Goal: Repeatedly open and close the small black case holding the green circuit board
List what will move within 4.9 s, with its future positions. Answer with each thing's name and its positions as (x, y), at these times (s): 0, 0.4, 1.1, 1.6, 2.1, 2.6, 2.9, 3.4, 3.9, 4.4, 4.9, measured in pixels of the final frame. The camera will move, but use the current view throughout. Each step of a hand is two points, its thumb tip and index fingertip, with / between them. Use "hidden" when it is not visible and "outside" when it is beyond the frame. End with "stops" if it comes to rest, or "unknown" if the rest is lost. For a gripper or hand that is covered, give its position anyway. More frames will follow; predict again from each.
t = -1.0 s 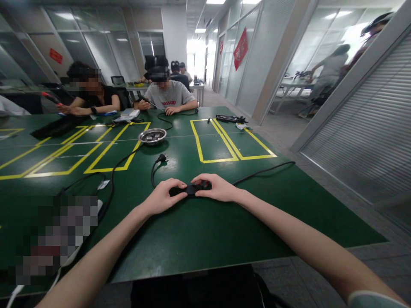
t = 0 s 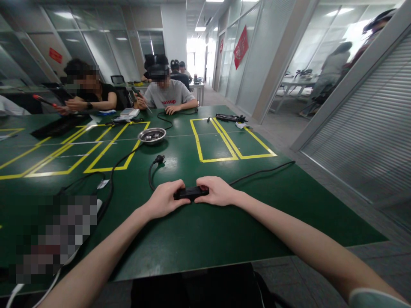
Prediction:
black plastic case lid: (191, 192) (189, 192) (186, 192) (250, 138) (258, 150) (257, 146) (261, 147) (263, 152) hidden hidden hidden
black plastic case base: (192, 198) (190, 197) (186, 196) (248, 143) (257, 154) stops
left hand: (189, 200)/(182, 196) (190, 200)/(186, 193) (190, 197)/(187, 194) (186, 194)/(191, 186) (186, 195)/(191, 188) (186, 196)/(191, 190) (186, 196)/(191, 191) (187, 197)/(191, 192) (187, 198)/(191, 195) stops
right hand: (194, 203)/(202, 194) (192, 200)/(196, 194) (192, 200)/(181, 188) (250, 138)/(248, 135) (253, 154)/(258, 148) (258, 148)/(262, 148) (265, 145)/(262, 153) (256, 151)/(257, 150) (252, 153)/(257, 151) (251, 154)/(253, 152) (251, 153)/(253, 151)

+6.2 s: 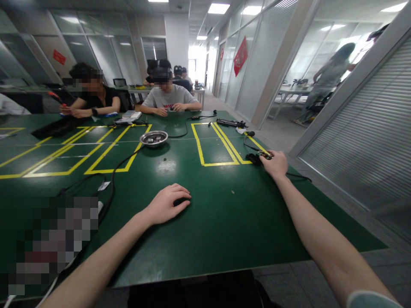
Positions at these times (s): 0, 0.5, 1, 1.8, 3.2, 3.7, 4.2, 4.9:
black plastic case lid: hidden hidden (190, 199) (188, 183) (188, 183) (187, 182) (189, 180) (191, 180)
black plastic case base: (254, 160) (236, 165) (199, 216) (199, 216) (199, 216) (192, 209) (191, 202) (192, 203)
green circuit board with black power cord: (265, 155) (239, 160) (193, 205) (195, 193) (192, 195) (190, 193) (190, 190) (191, 189)
left hand: (189, 202)/(192, 201) (189, 201)/(192, 199) (193, 216)/(186, 205) (190, 200)/(192, 191) (182, 199)/(185, 196) (181, 195)/(182, 195) (182, 193)/(185, 192) (179, 190)/(181, 190)
right hand: (260, 156)/(264, 153) (235, 166)/(235, 160) (196, 211)/(187, 201) (198, 199)/(199, 191) (201, 208)/(195, 191) (193, 205)/(198, 191) (192, 197)/(194, 183) (208, 186)/(212, 190)

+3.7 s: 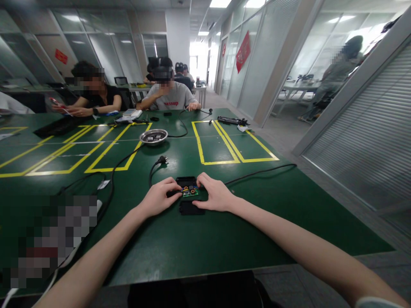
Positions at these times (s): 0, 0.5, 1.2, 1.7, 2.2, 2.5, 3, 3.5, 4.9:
black plastic case base: (191, 208) (190, 201) (191, 202) (191, 202) (193, 199) (192, 196) stops
left hand: (180, 193)/(181, 193) (181, 191)/(185, 191) (179, 189)/(181, 189) (180, 200)/(179, 199) (179, 198)/(176, 201) (178, 194)/(177, 199) (179, 190)/(178, 195) (183, 190)/(184, 181) (178, 177)/(179, 179)
right hand: (193, 203)/(198, 190) (192, 195)/(194, 182) (207, 185)/(212, 188) (208, 194)/(212, 195) (206, 193)/(204, 193) (204, 194)/(204, 195) (203, 189)/(206, 192) (201, 181)/(199, 180) (201, 176)/(202, 180)

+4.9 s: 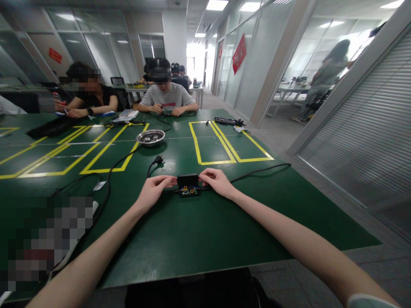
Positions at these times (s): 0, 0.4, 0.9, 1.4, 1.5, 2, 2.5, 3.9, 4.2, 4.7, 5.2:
black plastic case lid: (187, 181) (189, 188) (187, 187) (187, 188) (187, 187) (188, 188) (189, 186) (190, 186) (191, 184) (233, 147) (242, 154)
black plastic case base: (189, 194) (189, 194) (188, 193) (188, 194) (188, 194) (188, 194) (190, 193) (191, 190) (192, 189) (232, 151) (241, 157)
left hand: (175, 177)/(177, 179) (176, 182)/(178, 186) (183, 195)/(183, 186) (184, 196)/(183, 189) (184, 196)/(183, 189) (184, 196)/(178, 194) (188, 194)/(190, 182) (189, 192)/(186, 186) (190, 190)/(188, 184) (189, 196)/(194, 183) (192, 200)/(197, 189)
right hand: (198, 176)/(199, 180) (197, 176)/(200, 186) (194, 190)/(194, 184) (192, 192)/(193, 187) (192, 192)/(193, 187) (189, 193)/(194, 189) (188, 200)/(189, 185) (195, 194)/(190, 183) (195, 192)/(189, 182) (234, 148)/(231, 146) (244, 154)/(244, 153)

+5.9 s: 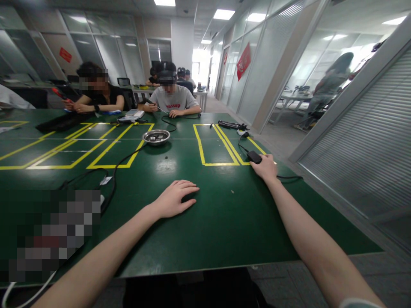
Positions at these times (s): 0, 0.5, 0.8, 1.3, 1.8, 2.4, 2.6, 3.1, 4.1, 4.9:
black plastic case lid: (254, 157) (257, 157) (261, 158) hidden hidden hidden hidden hidden (193, 181) (192, 180)
black plastic case base: (253, 161) (252, 163) (253, 163) (254, 162) (253, 161) (254, 161) (253, 161) (245, 163) (196, 206) (192, 207)
green circuit board with black power cord: hidden (252, 160) (253, 160) (255, 158) (255, 158) (257, 158) (260, 156) (253, 160) (201, 188) (189, 191)
left hand: (195, 201)/(201, 192) (196, 205)/(202, 193) (196, 204)/(202, 193) (196, 204)/(200, 195) (196, 205)/(199, 195) (196, 204)/(200, 196) (196, 205)/(199, 195) (195, 205)/(200, 196) (192, 204)/(195, 179) (191, 202)/(191, 184)
right hand: (251, 161)/(255, 156) (261, 154)/(261, 155) (256, 158)/(260, 156) (249, 160)/(254, 160) (249, 161)/(251, 159) (252, 158)/(255, 155) (257, 156)/(257, 153) (247, 163)/(250, 158) (205, 192)/(199, 178) (195, 194)/(197, 191)

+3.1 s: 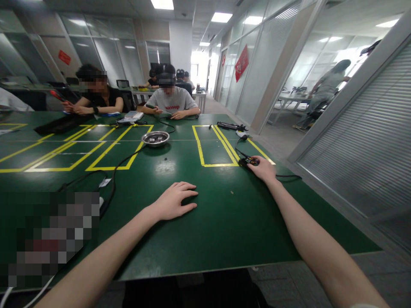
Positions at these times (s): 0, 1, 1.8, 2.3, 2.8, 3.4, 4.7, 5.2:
black plastic case base: (245, 163) (196, 208) (192, 208) (193, 207) (191, 203) (191, 203) (190, 195) (190, 196)
green circuit board with black power cord: (253, 161) (201, 189) (189, 193) stops
left hand: (196, 206)/(200, 197) (192, 205)/(195, 180) (191, 203)/(191, 185) (188, 204)/(190, 188) (185, 192)/(184, 186) (180, 195)/(176, 195) stops
right hand: (246, 163)/(249, 158) (205, 193)/(199, 179) (195, 195)/(197, 192) (203, 191)/(206, 192) (202, 190)/(205, 192) (202, 189)/(205, 192) stops

